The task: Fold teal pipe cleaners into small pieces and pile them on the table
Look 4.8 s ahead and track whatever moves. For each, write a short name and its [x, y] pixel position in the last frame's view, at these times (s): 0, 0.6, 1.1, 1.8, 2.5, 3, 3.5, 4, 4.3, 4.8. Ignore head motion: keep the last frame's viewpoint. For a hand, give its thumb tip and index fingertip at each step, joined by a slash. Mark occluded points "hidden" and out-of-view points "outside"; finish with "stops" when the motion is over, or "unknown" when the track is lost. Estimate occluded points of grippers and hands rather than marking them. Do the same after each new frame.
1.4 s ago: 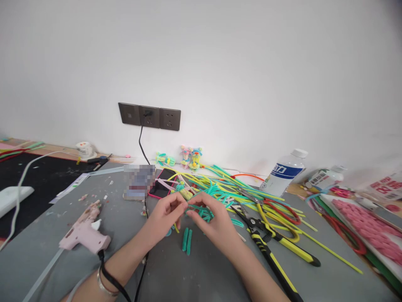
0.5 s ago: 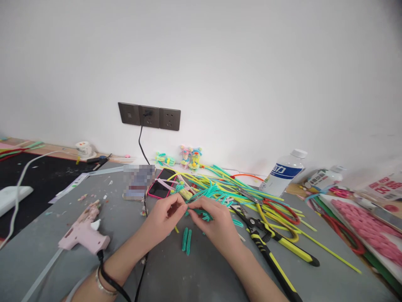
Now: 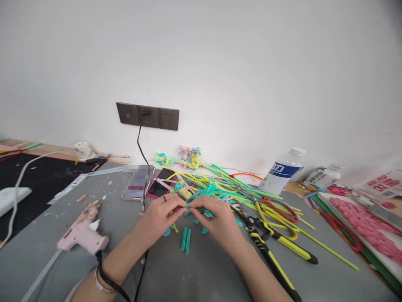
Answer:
teal pipe cleaner: [188, 208] [188, 208] [196, 200] [198, 203] [194, 211] [192, 213] [190, 217] [188, 216] [188, 227] [188, 223]
left hand: [183, 206]/[186, 210] [183, 208]/[184, 218] [180, 203]/[179, 213] [189, 209]/[185, 218] [195, 217]/[189, 231] [193, 213]/[187, 230] [189, 205]/[182, 220] [193, 206]/[187, 225] [197, 214]/[192, 231] [195, 215]/[192, 222]
right hand: [192, 207]/[188, 211] [192, 208]/[188, 214] [199, 201]/[196, 198] [196, 203]/[195, 202] [193, 216]/[189, 213] [193, 213]/[194, 215] [195, 211]/[194, 217] [190, 212]/[193, 212] [193, 220]/[193, 218] [194, 216]/[196, 218]

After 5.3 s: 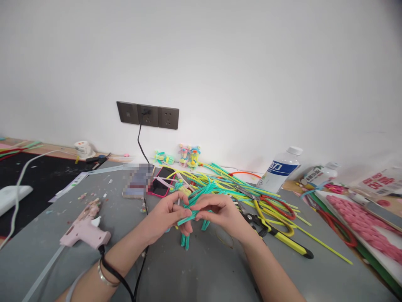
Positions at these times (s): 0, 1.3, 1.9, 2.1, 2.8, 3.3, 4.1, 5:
teal pipe cleaner: [188, 218] [191, 206] [192, 206] [194, 206] [197, 239] [193, 208] [190, 207] [188, 203]
left hand: [195, 209]/[186, 207] [188, 208]/[187, 207] [190, 206]/[190, 209] [192, 206]/[188, 207] [185, 194]/[187, 206] [193, 213]/[191, 211] [188, 206]/[188, 208] [186, 201]/[187, 202]
right hand: [194, 216]/[190, 212] [194, 204]/[193, 211] [193, 205]/[197, 215] [199, 206]/[198, 206] [197, 233]/[198, 229] [196, 206]/[198, 206] [191, 205]/[193, 204] [190, 200]/[193, 203]

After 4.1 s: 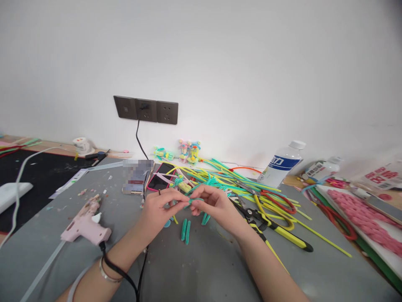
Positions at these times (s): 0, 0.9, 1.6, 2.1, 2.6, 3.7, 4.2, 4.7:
left hand: [188, 201]/[188, 204] [186, 197]/[187, 197] [185, 199]/[187, 200] [180, 203]/[184, 207] [182, 195]/[186, 196] [188, 200]/[191, 201] [183, 196]/[188, 200] [179, 193]/[184, 198]
right hand: [191, 201]/[193, 200] [190, 196]/[193, 199] [189, 199]/[190, 202] [187, 204]/[188, 210] [191, 198]/[191, 202] [190, 196]/[191, 205] [189, 197]/[190, 205] [194, 196]/[195, 205]

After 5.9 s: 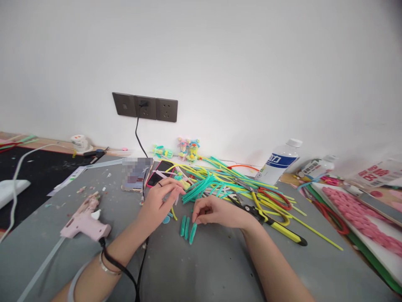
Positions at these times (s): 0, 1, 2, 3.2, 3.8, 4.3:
folded teal pipe cleaner piece: [183, 226] [183, 226] [183, 226] [183, 226] [181, 235] hidden
left hand: [178, 188]/[185, 196] [185, 210]/[181, 225] [187, 203]/[188, 206] [200, 241]/[195, 223] [195, 256]/[196, 235] [189, 237]/[189, 236]
right hand: [194, 222]/[194, 225] [195, 223]/[197, 220] [206, 187]/[202, 188] [204, 178]/[200, 197] [211, 174]/[206, 192] [212, 173]/[207, 191]

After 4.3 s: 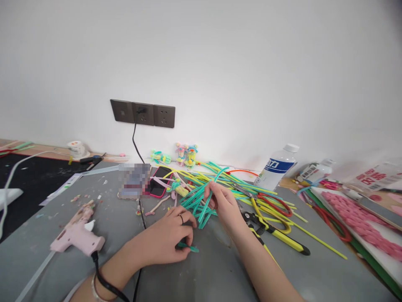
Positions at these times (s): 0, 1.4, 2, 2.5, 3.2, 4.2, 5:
teal pipe cleaner: [190, 247] [186, 205] [186, 200] [187, 201] [189, 221] [184, 230] [184, 230]
folded teal pipe cleaner piece: [181, 245] [181, 236] stops
teal pipe cleaner: [209, 195] [207, 195] [209, 196] [210, 198] [220, 198] [208, 206] [192, 211]
left hand: [188, 248]/[188, 247] [181, 202]/[182, 205] [178, 203]/[181, 211] [179, 205]/[183, 213] [187, 222]/[187, 223] [189, 211]/[187, 215] [179, 193]/[177, 203]
right hand: [210, 180]/[205, 198] [191, 196]/[195, 200] [191, 197]/[194, 199] [191, 199]/[195, 202] [202, 195]/[201, 198] [191, 210]/[187, 211] [185, 210]/[183, 215]

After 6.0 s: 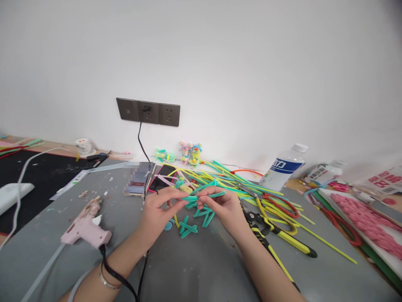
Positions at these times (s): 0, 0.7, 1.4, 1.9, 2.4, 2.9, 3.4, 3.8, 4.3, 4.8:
teal pipe cleaner: [202, 197] [203, 195] [198, 199] [196, 201] [194, 212] [193, 214] [191, 212] [191, 209] [189, 209] [186, 207]
left hand: [186, 200]/[189, 197] [188, 203]/[192, 203] [199, 212]/[193, 218] [198, 215]/[191, 217] [200, 214]/[193, 217] [198, 212]/[189, 213] [195, 203]/[184, 212] [192, 199]/[184, 208] [191, 200]/[182, 207] [185, 193]/[178, 199]
right hand: [199, 196]/[200, 199] [200, 194]/[200, 196] [194, 207]/[193, 213] [194, 205]/[191, 214] [193, 204]/[193, 211] [191, 205]/[189, 209] [194, 203]/[194, 207] [194, 205]/[190, 207] [194, 205]/[194, 210] [192, 211]/[184, 210]

